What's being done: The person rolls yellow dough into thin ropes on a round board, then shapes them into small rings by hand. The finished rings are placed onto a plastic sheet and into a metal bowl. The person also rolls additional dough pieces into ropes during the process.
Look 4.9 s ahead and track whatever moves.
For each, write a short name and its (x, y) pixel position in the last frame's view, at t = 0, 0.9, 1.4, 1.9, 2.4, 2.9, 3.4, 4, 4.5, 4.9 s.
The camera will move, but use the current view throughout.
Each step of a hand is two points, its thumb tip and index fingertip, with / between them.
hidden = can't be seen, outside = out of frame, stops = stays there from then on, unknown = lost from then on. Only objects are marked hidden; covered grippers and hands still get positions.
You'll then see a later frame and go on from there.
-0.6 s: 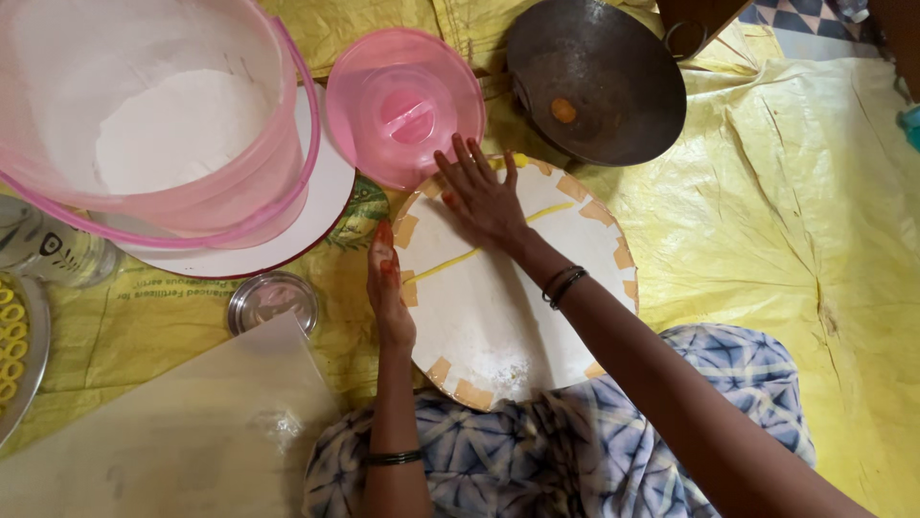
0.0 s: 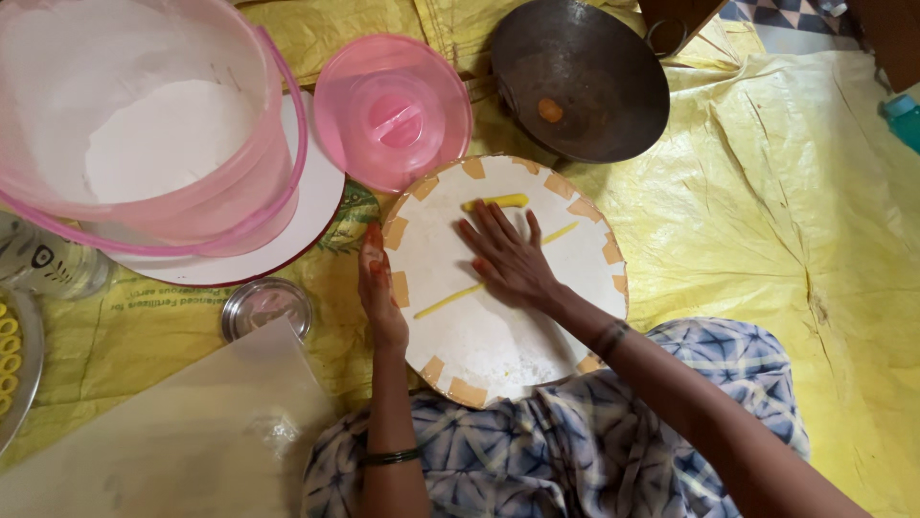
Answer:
long thin yellow dough rope: (497, 276) (493, 263) (504, 268) (521, 290) (501, 253) (525, 294) (506, 257) (505, 259) (503, 254) (517, 286)
short thick yellow dough piece: (494, 203) (493, 164) (493, 164) (493, 164) (493, 164) (493, 164) (493, 164) (498, 191) (496, 166) (500, 175)
right hand: (472, 261)/(462, 222) (494, 206)/(494, 163) (506, 216)/(505, 173) (542, 244)/(537, 205) (509, 177)/(508, 137) (558, 239)/(549, 203) (475, 206)/(473, 165) (476, 213)/(477, 168) (480, 181)/(479, 145) (494, 269)/(479, 226)

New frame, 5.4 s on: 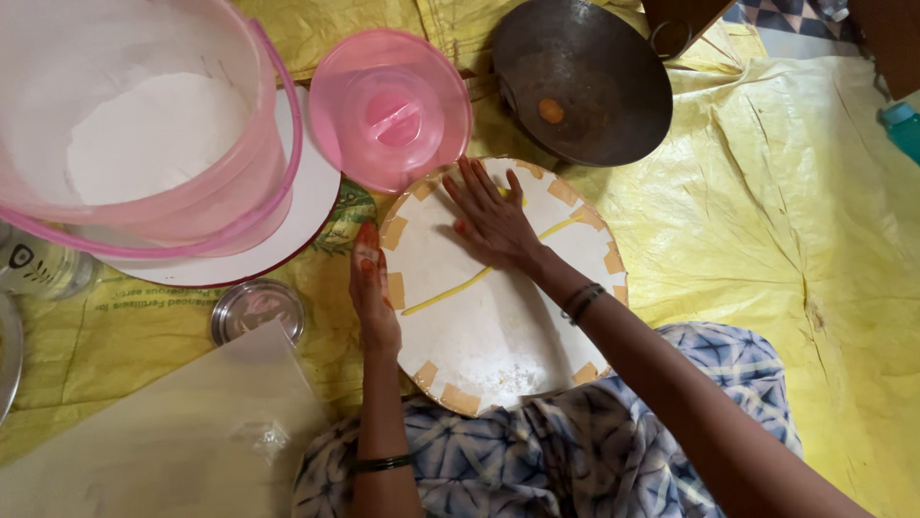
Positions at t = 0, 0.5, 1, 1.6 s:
long thin yellow dough rope: (493, 266) (502, 277) (509, 302) (504, 290)
right hand: (454, 224)/(444, 177) (495, 182)/(491, 159) (478, 286)/(463, 241) (462, 273)/(449, 227)

